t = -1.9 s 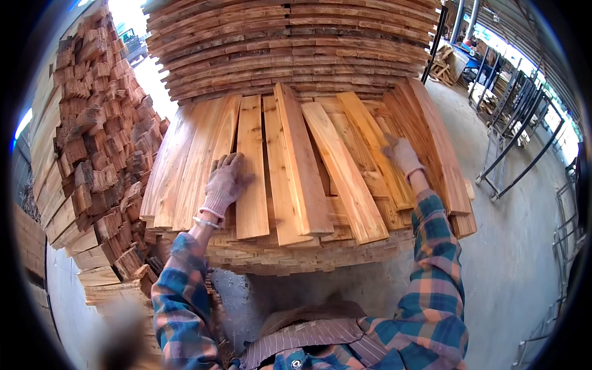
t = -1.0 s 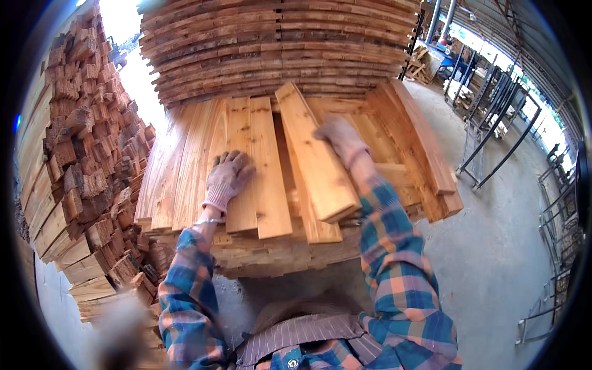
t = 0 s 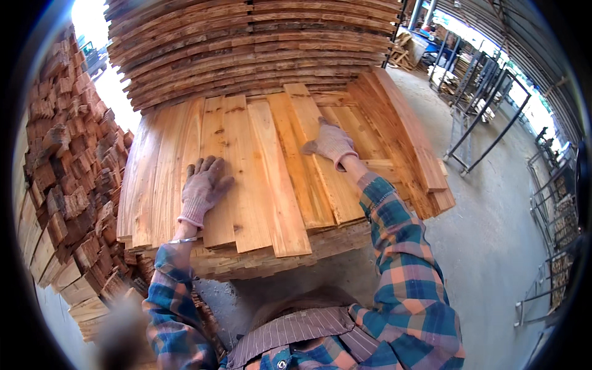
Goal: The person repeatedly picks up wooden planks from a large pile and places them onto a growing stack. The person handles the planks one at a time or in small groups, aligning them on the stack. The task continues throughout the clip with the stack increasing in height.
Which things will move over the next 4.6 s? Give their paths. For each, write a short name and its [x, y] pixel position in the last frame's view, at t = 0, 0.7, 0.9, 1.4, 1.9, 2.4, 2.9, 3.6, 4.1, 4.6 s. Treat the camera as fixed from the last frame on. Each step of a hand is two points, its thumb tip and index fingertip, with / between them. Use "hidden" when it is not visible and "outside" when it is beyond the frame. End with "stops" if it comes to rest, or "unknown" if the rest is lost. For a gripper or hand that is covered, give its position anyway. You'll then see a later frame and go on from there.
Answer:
pair of knotty tan planks: [322, 153] [338, 151] [334, 149] stops
reddish grained plank: [413, 128] [413, 128] [406, 106] [410, 130] [256, 277] [257, 238] [179, 226] [195, 197] [192, 203] [227, 208]
reddish brown plank: hidden hidden hidden [416, 133] [261, 260] [257, 215] [195, 228] [204, 122] [209, 114] [206, 113]
left hand: [230, 181]/[220, 161] [229, 185]/[218, 164] [227, 183]/[216, 163] [231, 182]/[218, 162] [249, 293]/[262, 268] [241, 250]/[241, 238] [185, 237]/[193, 214] [227, 213]/[209, 180] [223, 222]/[200, 186] [199, 227]/[187, 204]
right hand: [310, 149]/[327, 121] [337, 133]/[347, 124] [392, 119]/[400, 108] [411, 121]/[408, 110] [301, 274]/[270, 276] [287, 232]/[253, 224] [252, 226]/[208, 173] [237, 132]/[221, 112] [216, 123]/[207, 109] [357, 113]/[358, 86]

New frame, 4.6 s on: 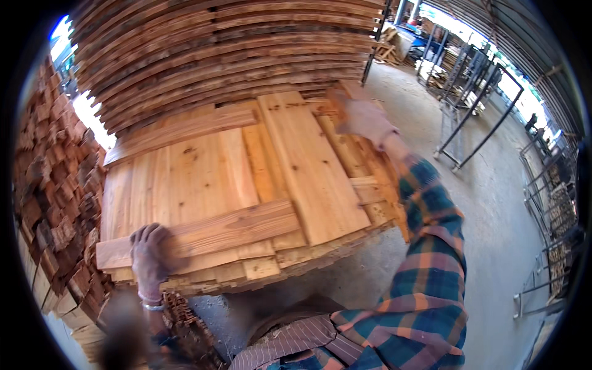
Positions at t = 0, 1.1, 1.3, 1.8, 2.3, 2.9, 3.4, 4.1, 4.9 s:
reddish grained plank: [204, 236] [193, 225] [184, 238] [165, 217] stops
pinkish plank: hidden hidden hidden outside outside outside outside outside [117, 352]
pale plank with dark knot: hidden hidden hidden hidden hidden outside outside outside [114, 360]
knotty brown plank: hidden hidden hidden hidden hidden outside outside outside [117, 345]
striped grain plank: hidden hidden hidden hidden hidden [144, 366] [142, 362] [193, 367] [119, 338]
smooth orange plank: hidden hidden hidden hidden hidden hidden hidden outside [118, 336]
knotty orange plank: hidden hidden hidden hidden hidden hidden hidden [179, 367] [120, 331]
golden orange plank: hidden hidden hidden outside outside outside outside outside [120, 342]
left hand: [178, 256]/[164, 234] [179, 212]/[176, 211] [171, 224]/[170, 227] [154, 311]/[136, 306] outside outside outside outside outside/[131, 363]
right hand: [340, 126]/[340, 96] [392, 146]/[388, 117] [305, 210]/[274, 184] [235, 288]/[213, 269] [170, 363]/[150, 343] outside/[157, 364] [169, 368]/[147, 353] [205, 366]/[205, 363] [119, 345]/[120, 338]

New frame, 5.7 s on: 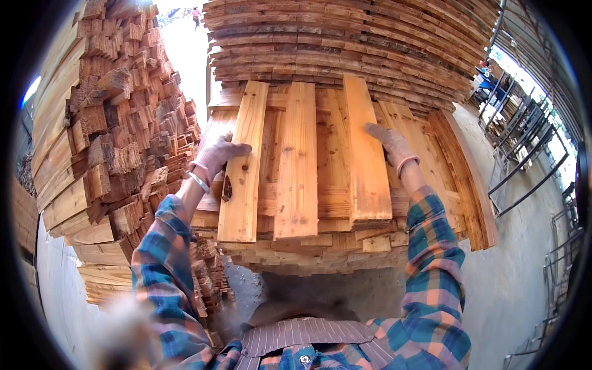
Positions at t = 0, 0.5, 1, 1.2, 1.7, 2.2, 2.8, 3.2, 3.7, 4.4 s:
pinkish plank: [298, 159] [298, 159] [288, 159] [299, 157] [281, 151] [226, 156] [230, 154] [210, 157] [216, 145] [211, 138]
pale plank with dark knot: [243, 159] [256, 161] [226, 150] stops
knotty brown plank: hidden hidden [290, 165] [300, 163] [254, 150] stops
striped grain plank: [307, 200] [347, 164] [347, 164] [347, 164] [347, 164] [347, 164] [347, 165] [285, 155] stops
smooth orange plank: hidden hidden hidden hidden hidden hidden [380, 163] [328, 159] [330, 156] [316, 153]
golden orange plank: [366, 148] [369, 146] [381, 150] [391, 155] [384, 163] [375, 160] [395, 158] [345, 152] [368, 148] [348, 145]
left hand: [250, 149]/[245, 141] [301, 146]/[276, 117] [308, 162]/[284, 122] [315, 159]/[296, 122] [293, 128]/[273, 110] [232, 141]/[217, 129] [230, 142]/[222, 146] [208, 135]/[209, 134] [215, 128]/[212, 132] [206, 124]/[196, 127]
right hand: [368, 130]/[368, 134] [372, 124]/[365, 129] [380, 128]/[376, 132] [391, 135]/[385, 137] [358, 138]/[366, 110] [358, 150]/[377, 121] [388, 141]/[380, 142] [344, 132]/[337, 136] [360, 134]/[367, 129] [294, 137]/[319, 121]

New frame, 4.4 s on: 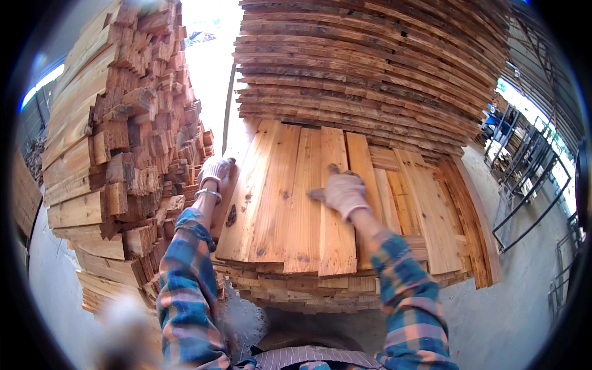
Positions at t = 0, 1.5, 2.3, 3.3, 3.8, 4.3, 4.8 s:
pinkish plank: [233, 176] [226, 179] [222, 180] [224, 178] [229, 187] stops
striped grain plank: [304, 199] [304, 199] [304, 199] [304, 199] [308, 195] [319, 186] [319, 186]
smooth orange plank: [337, 202] [381, 201] [381, 201] [381, 201] [344, 197] [350, 187] [350, 187]
knotty orange plank: hidden [389, 218] [363, 218] [358, 213] [369, 205] stops
golden orange plank: [365, 194] [396, 211] [379, 207] [387, 209] [398, 214] stops
left hand: [229, 162]/[219, 163] [222, 161]/[220, 165] [216, 165]/[216, 167] [223, 161]/[219, 162] [299, 271]/[299, 231] [315, 222]/[302, 221] [229, 302]/[218, 293]
right hand: [317, 185]/[340, 171] [383, 197]/[400, 183] [375, 180]/[380, 178] [383, 185]/[383, 181] [326, 255]/[326, 242] [332, 259]/[334, 235] [331, 269]/[324, 249]

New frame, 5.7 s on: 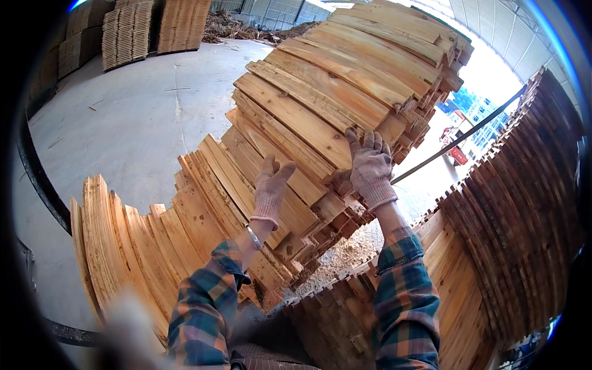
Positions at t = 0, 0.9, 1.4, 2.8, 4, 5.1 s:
pale plank with brown knot: [319, 88] [319, 88] [319, 88] [313, 136] [463, 357] [466, 344]
bunch of pale planks: [291, 120] [295, 130] [310, 119] [286, 166] [435, 300] [418, 281]
left hand: [290, 164]/[271, 156] [302, 143]/[286, 141] [320, 137]/[297, 123] [282, 171]/[290, 169] [436, 299]/[429, 300] [414, 280]/[413, 280]
right hand: [352, 160]/[349, 133] [324, 207]/[331, 173] [397, 116]/[393, 91] [346, 188]/[349, 178] [462, 360]/[463, 359] outside

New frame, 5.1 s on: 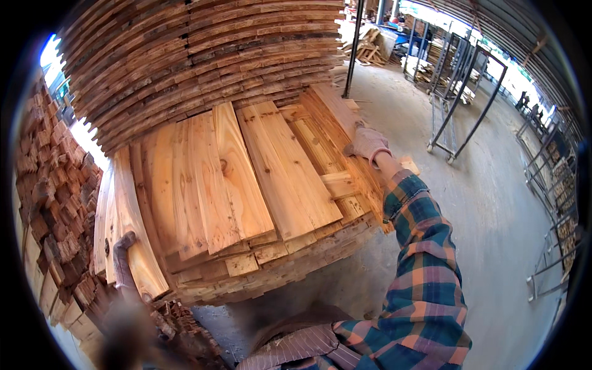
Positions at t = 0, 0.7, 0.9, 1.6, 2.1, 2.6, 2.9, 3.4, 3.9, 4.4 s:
bunch of pale planks: [134, 227] [120, 240] [94, 264] [93, 305] [95, 312] [100, 322] [103, 329] [98, 286] [233, 174] [339, 150]
smooth pinkish brown plank: [350, 129] [175, 132] [127, 147] [127, 155] [128, 251] [136, 264] [129, 255] [157, 236] [169, 231] [169, 231]
brown plank: [347, 139] [208, 132] [152, 148] [147, 155] [156, 144] stops
rough-edged orange plank: [350, 162] [350, 162] [350, 162] [350, 162] [350, 162] [350, 162] [350, 162] [350, 162] [353, 159] [388, 158]
left hand: [128, 236]/[132, 233] [123, 265]/[124, 258] [104, 296]/[106, 284] [118, 338]/[114, 326] [124, 342]/[113, 325] [130, 351]/[119, 332] [134, 359]/[121, 341] [127, 327]/[117, 310] [222, 205]/[215, 189] [350, 167]/[337, 159]
right hand: [349, 150]/[361, 129] [245, 148]/[235, 108] [177, 147]/[157, 117] [164, 157]/[146, 135] [166, 255]/[146, 233] [181, 268]/[158, 246] [172, 254]/[154, 233] [159, 258]/[149, 234] [339, 154]/[347, 126] [378, 129]/[368, 127]

